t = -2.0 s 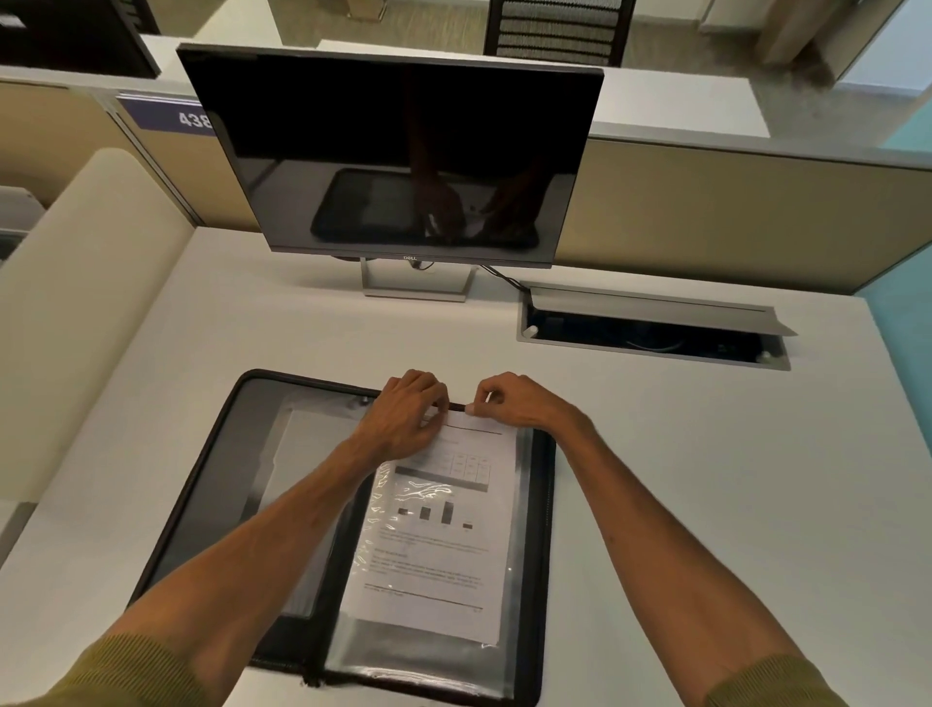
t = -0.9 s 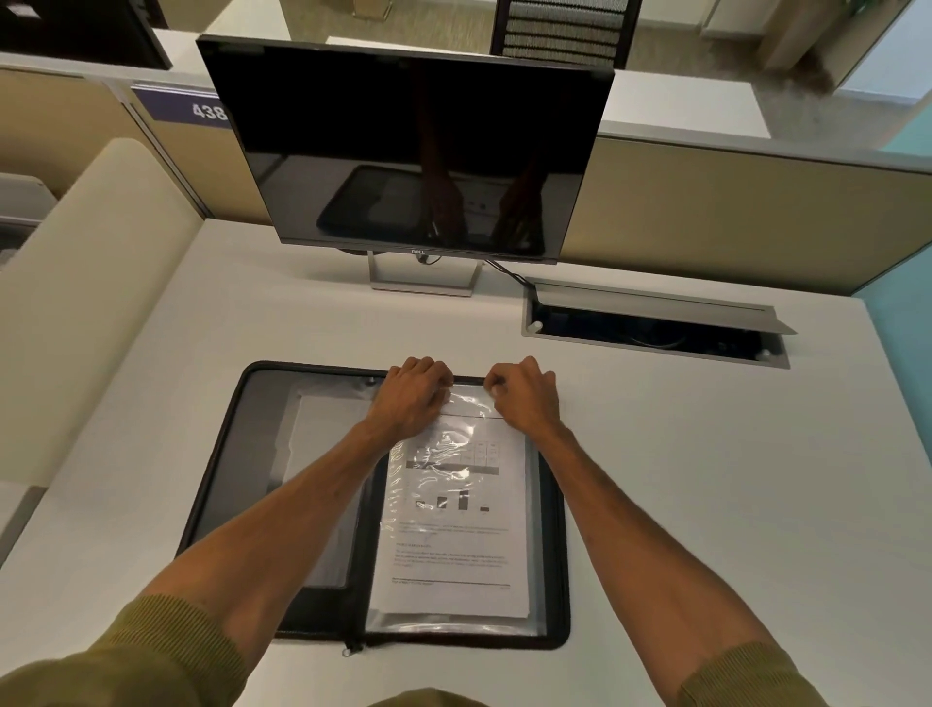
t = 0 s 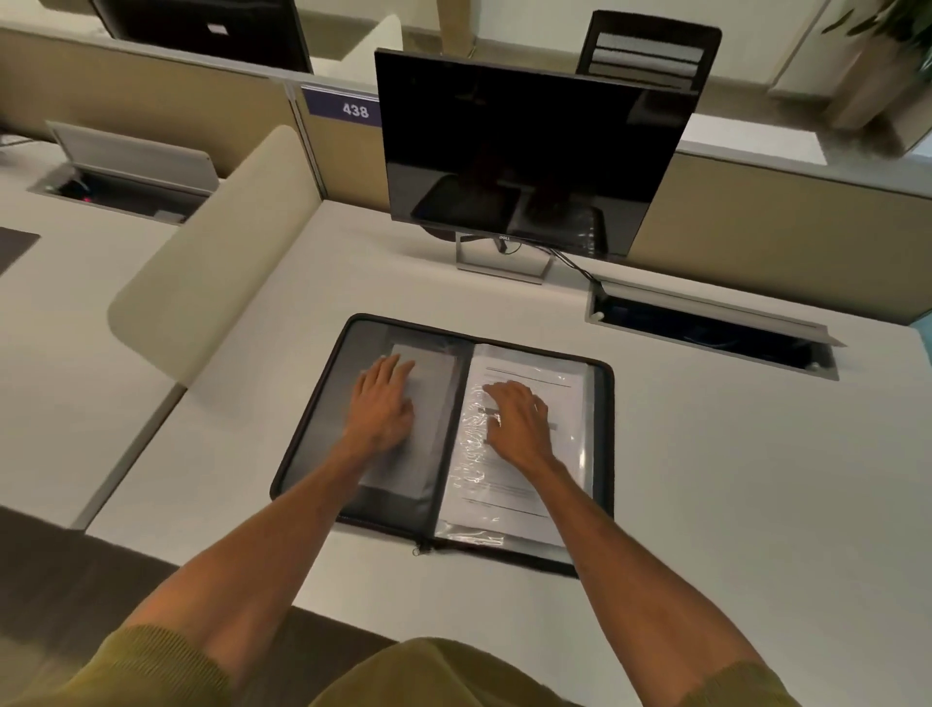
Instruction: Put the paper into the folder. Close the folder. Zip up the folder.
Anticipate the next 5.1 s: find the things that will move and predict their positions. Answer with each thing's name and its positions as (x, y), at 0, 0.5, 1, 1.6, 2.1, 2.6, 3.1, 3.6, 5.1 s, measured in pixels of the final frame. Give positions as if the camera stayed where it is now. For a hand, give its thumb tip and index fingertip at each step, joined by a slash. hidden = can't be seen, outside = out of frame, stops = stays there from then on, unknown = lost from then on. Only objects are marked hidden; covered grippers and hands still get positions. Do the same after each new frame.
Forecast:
navy blue zip folder: (451, 437) (453, 438) (453, 441) (518, 477) (560, 463) (563, 460) (551, 438) (551, 438) (526, 457)
left hand: (408, 398)/(408, 357) (325, 417)/(310, 385) (313, 397)/(296, 378) (445, 340)/(440, 365) (577, 421)/(570, 381) (558, 469)/(551, 425) (540, 455)/(538, 413) (485, 453)/(493, 404) (419, 532)/(430, 525)
right hand: (498, 418)/(490, 384) (436, 437)/(426, 397) (418, 441)/(420, 398) (493, 375)/(498, 342) (606, 412)/(615, 387) (615, 462)/(627, 425) (553, 463)/(562, 422) (543, 458)/(553, 412) (427, 548)/(443, 544)

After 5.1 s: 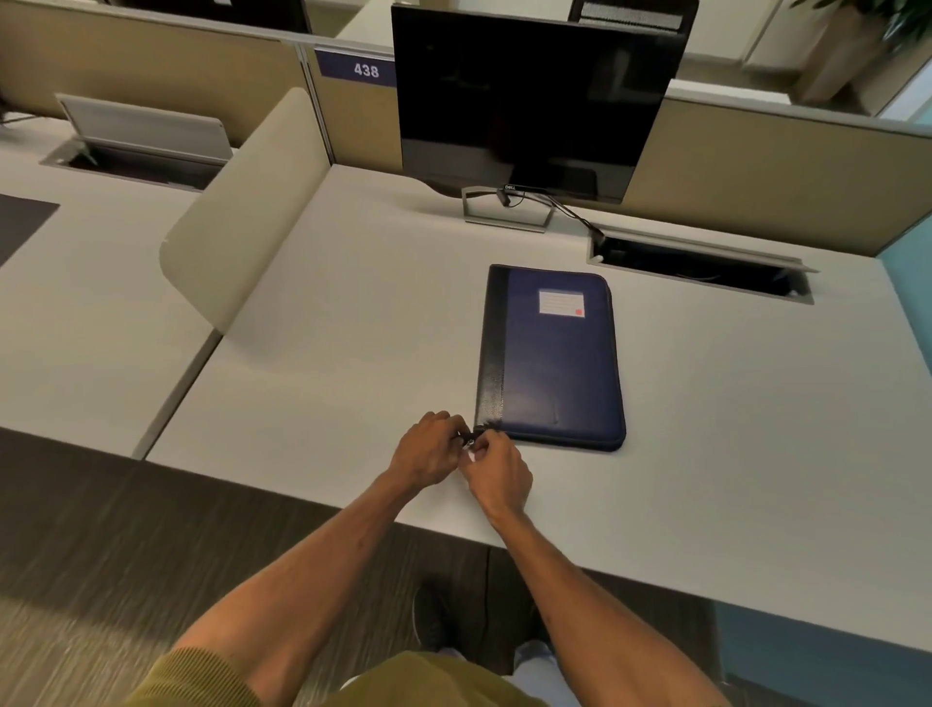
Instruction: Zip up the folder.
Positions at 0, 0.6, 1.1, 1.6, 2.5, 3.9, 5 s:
navy blue zip folder: (550, 354) (553, 352) (554, 351) (562, 349) (565, 346) (574, 337) (575, 342)
left hand: (456, 435)/(464, 432) (464, 436)/(465, 430) (457, 427)/(457, 422) (477, 434)/(471, 421) (509, 435)/(521, 388) (520, 428)/(539, 382) (527, 436)/(530, 386)
right hand: (463, 448)/(477, 445) (472, 441)/(479, 444) (513, 437)/(515, 442) (535, 437)/(539, 441) (540, 438)/(540, 442) (570, 429)/(572, 432) (542, 430)/(544, 433)

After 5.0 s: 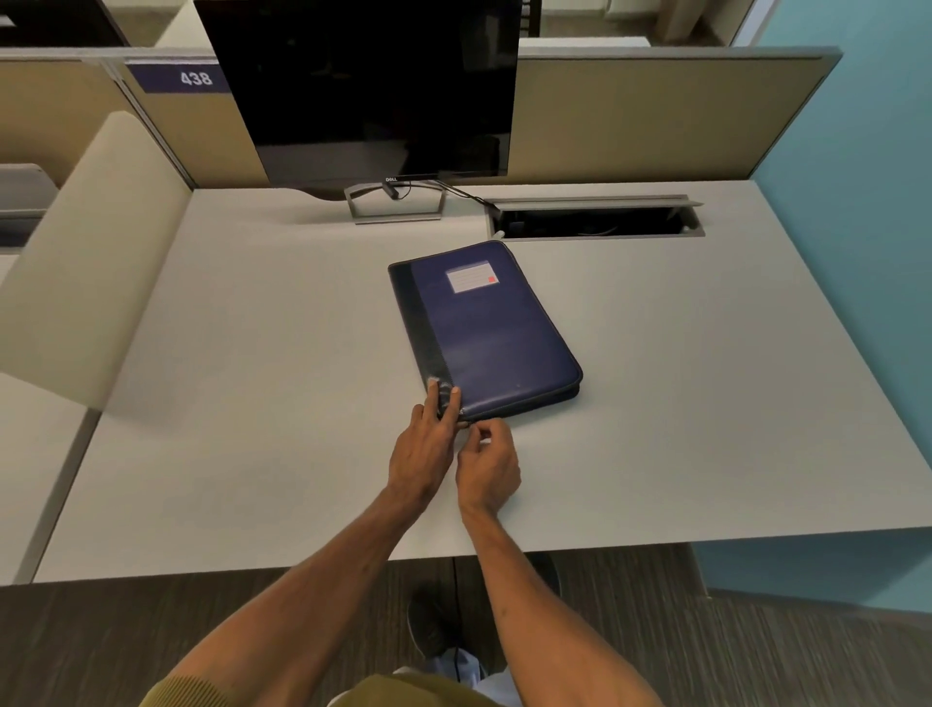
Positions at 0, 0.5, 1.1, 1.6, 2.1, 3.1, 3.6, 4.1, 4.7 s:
navy blue zip folder: (482, 331) (475, 339) (471, 339) (468, 342) (466, 341) (467, 341) (458, 343) (451, 347) (451, 342)
left hand: (462, 435)/(453, 384) (425, 443)/(438, 391) (416, 444)/(432, 392) (480, 434)/(481, 384) (461, 426)/(484, 383) (465, 428)/(470, 387) (430, 435)/(454, 392) (456, 443)/(455, 397) (526, 426)/(507, 383)
right hand: (474, 426)/(477, 428) (511, 425)/(508, 428) (531, 421)/(530, 422) (512, 431)/(512, 431) (512, 431)/(510, 433) (483, 437)/(481, 439) (529, 433)/(525, 436) (542, 416)/(539, 413) (541, 412)/(539, 413)

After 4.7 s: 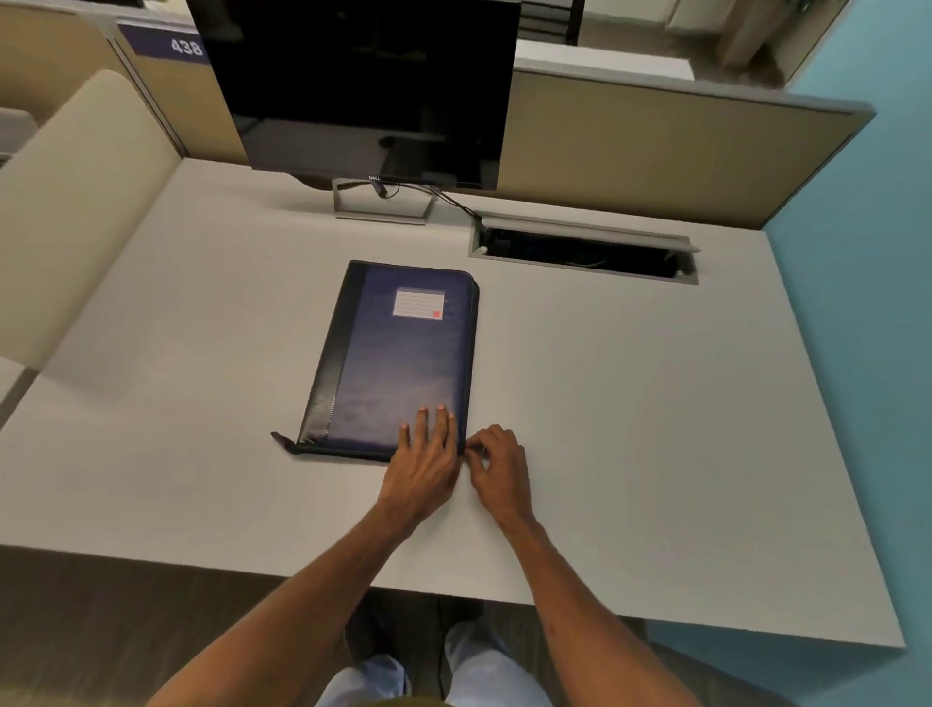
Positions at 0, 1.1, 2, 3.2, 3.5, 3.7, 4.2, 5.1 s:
navy blue zip folder: (393, 360) (386, 360) (382, 376) (385, 363) (380, 367) (379, 375) stops
left hand: (458, 460)/(447, 411) (416, 466)/(435, 418) (396, 493)/(403, 451) (478, 330)/(456, 292) (466, 342)/(449, 320) (466, 353)/(448, 335) (416, 296)/(395, 271) (409, 304)/(373, 279)
right hand: (472, 449)/(471, 449) (466, 416)/(468, 419) (497, 325)/(497, 329) (494, 315)/(497, 318) (493, 298)/(494, 301) (475, 293)/(477, 296) (448, 282)/(449, 287) (403, 255)/(403, 262)

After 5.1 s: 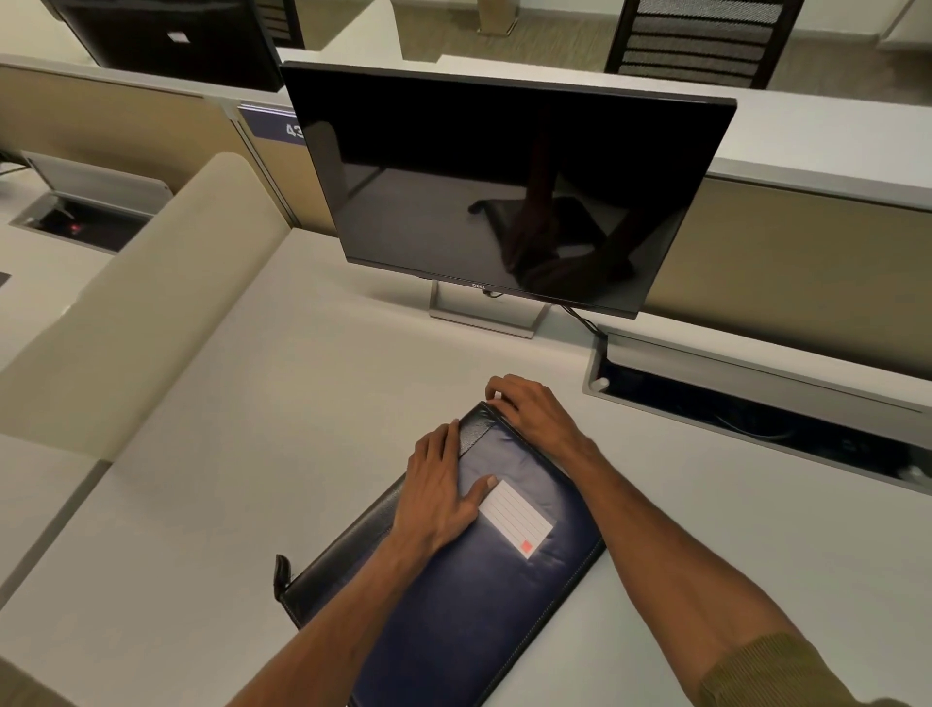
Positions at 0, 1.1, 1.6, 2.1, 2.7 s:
navy blue zip folder: (444, 576) (445, 601) (470, 613) stops
left hand: (494, 471)/(455, 420) (403, 556)/(388, 532) (405, 589)/(398, 537) (415, 625)/(411, 552) (422, 633)/(415, 558)
right hand: (496, 398)/(496, 403) (539, 624)/(567, 619) (535, 651)/(586, 600) (470, 677)/(555, 608) (478, 688)/(552, 614)

